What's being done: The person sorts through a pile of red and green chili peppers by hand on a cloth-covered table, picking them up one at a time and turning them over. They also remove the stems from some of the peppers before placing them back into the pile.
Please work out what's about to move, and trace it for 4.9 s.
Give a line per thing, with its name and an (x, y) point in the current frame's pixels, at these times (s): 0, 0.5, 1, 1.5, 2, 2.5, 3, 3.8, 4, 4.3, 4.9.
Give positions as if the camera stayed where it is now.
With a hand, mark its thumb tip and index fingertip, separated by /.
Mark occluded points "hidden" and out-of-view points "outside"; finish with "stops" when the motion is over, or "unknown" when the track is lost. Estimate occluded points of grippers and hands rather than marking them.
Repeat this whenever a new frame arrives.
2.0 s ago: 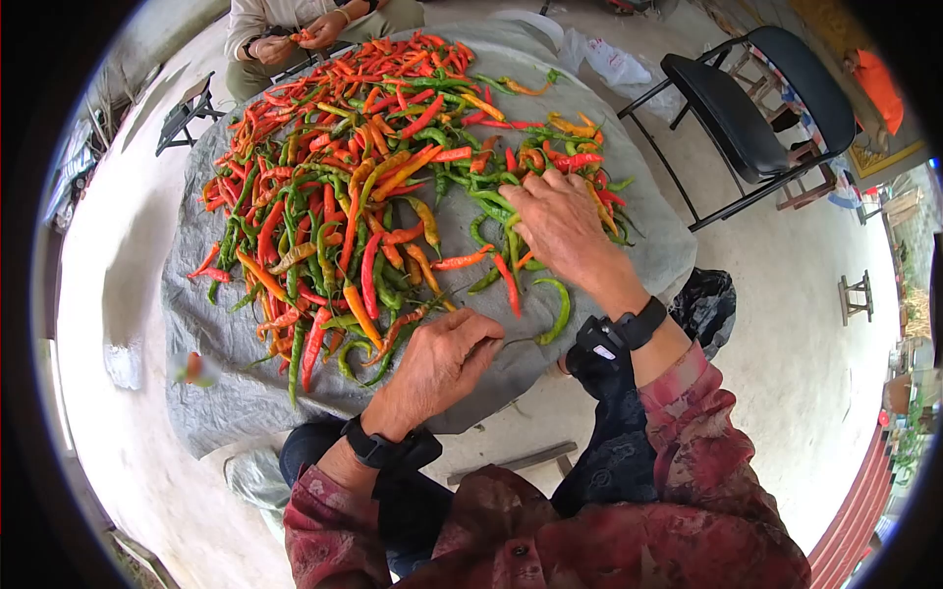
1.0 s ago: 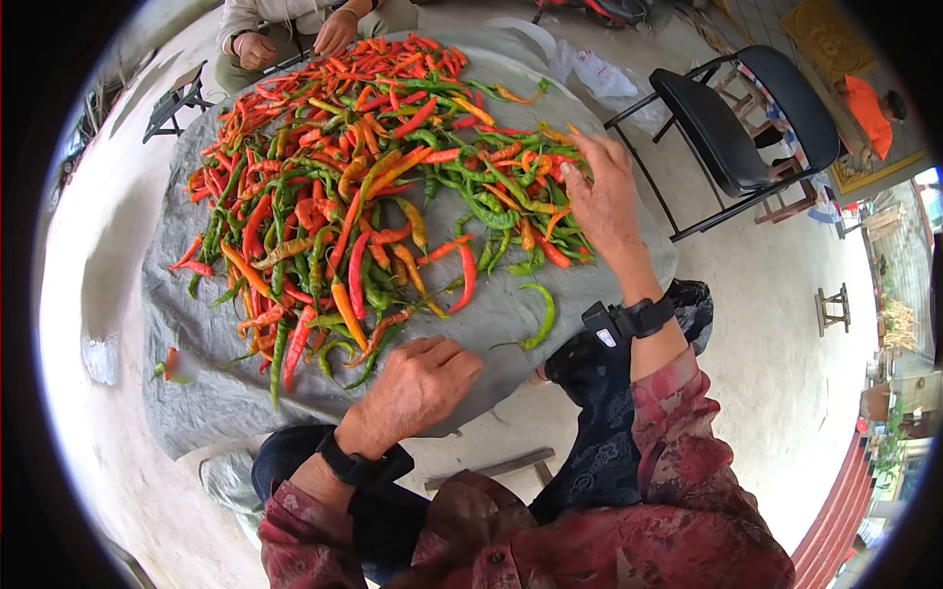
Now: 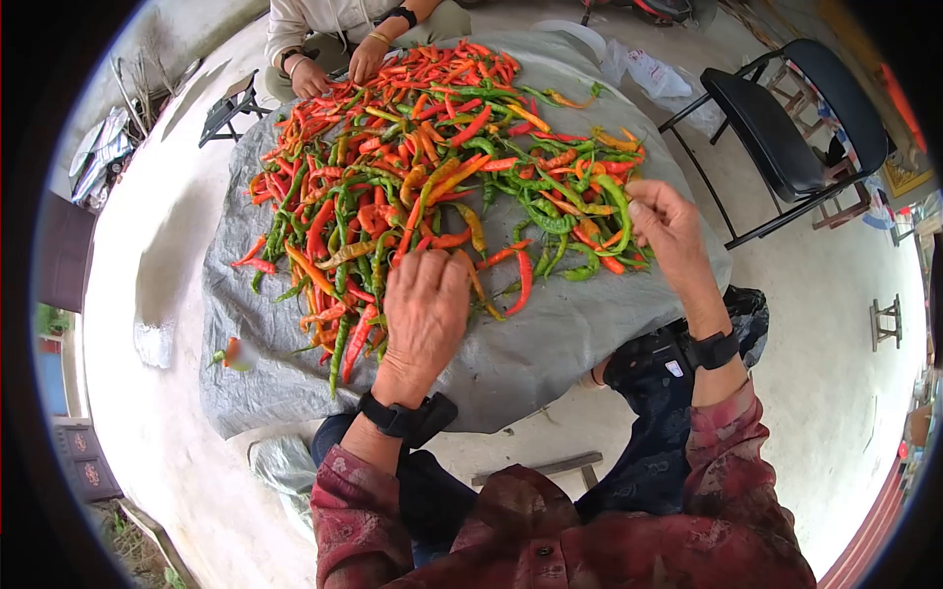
curved light green chili: (622, 211) (604, 228) (604, 228) (604, 228) (604, 228) hidden hidden hidden hidden hidden hidden
curved red chili: (525, 280) (525, 280) (525, 280) (525, 280) (513, 315) (566, 279) (636, 238) (603, 228) (603, 228) hidden hidden
orange-red chili: (501, 255) (451, 240) (501, 215) (582, 179) (582, 179) (582, 179) (582, 179) (582, 179) (582, 179) hidden hidden
yellow-orange chili: (474, 280) (474, 280) (474, 280) (474, 280) (474, 275) (533, 197) (619, 186) (619, 186) (619, 186) hidden hidden
long bright red chili: hidden hidden hidden (438, 244) (407, 247) (438, 260) (472, 254) (455, 273) (489, 200) (559, 148) hidden
wrinkled green chili: hidden hidden hidden hidden (464, 327) (464, 327) (464, 327) (464, 327) (464, 327) (475, 315) (527, 250)
thin shriveled orange-red chili: (444, 338) (444, 338) (444, 338) (444, 338) (444, 338) (444, 338) (444, 338) (444, 338) (444, 338) (470, 314) (508, 279)
left hand: (466, 288)/(469, 264) (432, 284)/(425, 257) (425, 291)/(424, 264) (442, 256)/(432, 237) (408, 260)/(395, 238) (438, 259)/(422, 225) (472, 270)/(465, 231) (432, 252)/(434, 235) (441, 308)/(426, 274) (451, 355)/(463, 330) (502, 279)/(507, 268)
right hand: (628, 211)/(627, 200) (473, 255)/(471, 234) (505, 228)/(503, 207) (517, 255)/(524, 216) (502, 298)/(499, 268) (542, 228)/(544, 211) (624, 170)/(634, 155) (473, 304)/(493, 296) (512, 233)/(527, 226) (588, 174)/(593, 155) (571, 219)/(557, 195)

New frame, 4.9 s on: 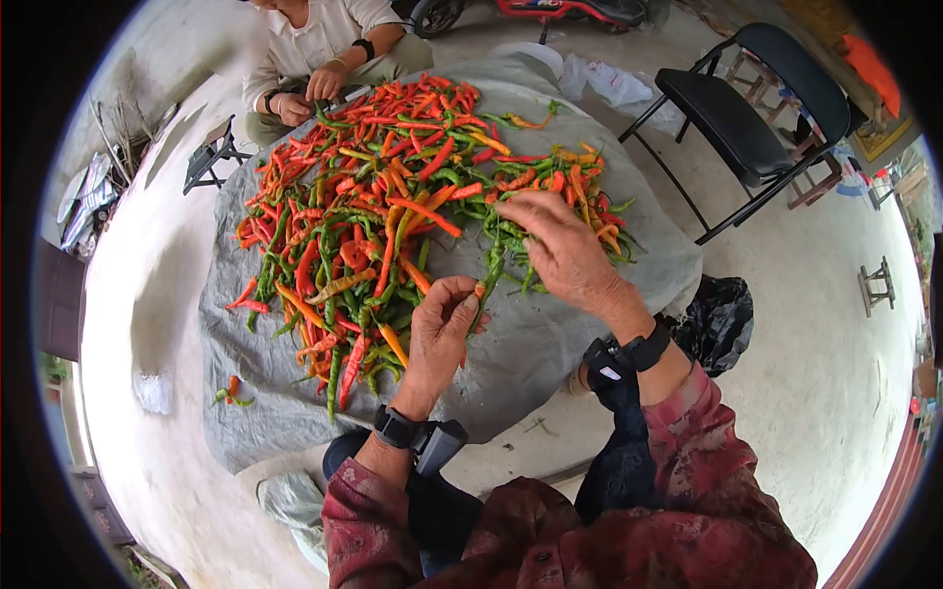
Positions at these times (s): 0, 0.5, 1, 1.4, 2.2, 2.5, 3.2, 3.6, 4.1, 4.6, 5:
wrinkled green chili: (494, 268) (524, 195) hidden hidden hidden hidden hidden hidden hidden hidden hidden
thin shriveled orange-red chili: (477, 296) (452, 279) (531, 315) stops
bunch of red and green chilies: hidden hidden hidden (445, 164) (347, 127) (344, 176) (442, 272) (433, 319) stops
thick red-orange chili: hidden hidden hidden hidden (321, 129) (282, 174) (404, 257) (378, 293) (349, 283) (387, 279) (388, 279)
long green chili: hidden hidden hidden hidden hidden hidden hidden hidden (448, 259) (471, 210) (536, 201)
left hand: (474, 298)/(477, 287) (441, 278)/(449, 274) (468, 270)/(472, 231) (436, 204)/(456, 158) (362, 148)/(349, 126) (361, 170)/(337, 136) (473, 283)/(451, 230) (425, 308)/(394, 247) (388, 297)/(361, 264) (385, 299)/(380, 288) (430, 312)/(419, 294)
right hand: (529, 234)/(513, 214) (546, 245)/(550, 224) (563, 224)/(568, 204) (555, 234)/(561, 220) (556, 243)/(557, 221) (546, 229)/(547, 213) (505, 286)/(499, 256) (493, 242)/(493, 230) (470, 274)/(455, 244) (484, 235)/(490, 219) (449, 266)/(447, 232)

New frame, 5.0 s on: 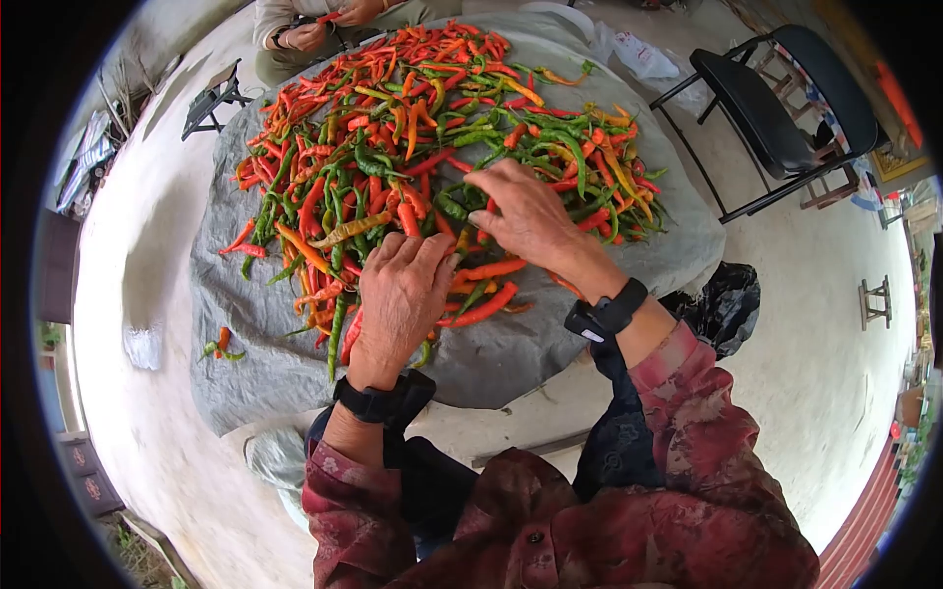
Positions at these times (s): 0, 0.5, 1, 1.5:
slender red chili: (486, 221) (544, 184) stops
wrinkled orange chili: (491, 269) (491, 269) (510, 259) (482, 222)
left hand: (454, 260)/(444, 239) (453, 279)/(453, 254) (475, 272)/(477, 246) (462, 225)/(442, 186)
right hand: (477, 212)/(478, 175) (469, 225)/(449, 202) (551, 154)/(549, 125) (519, 224)/(517, 219)

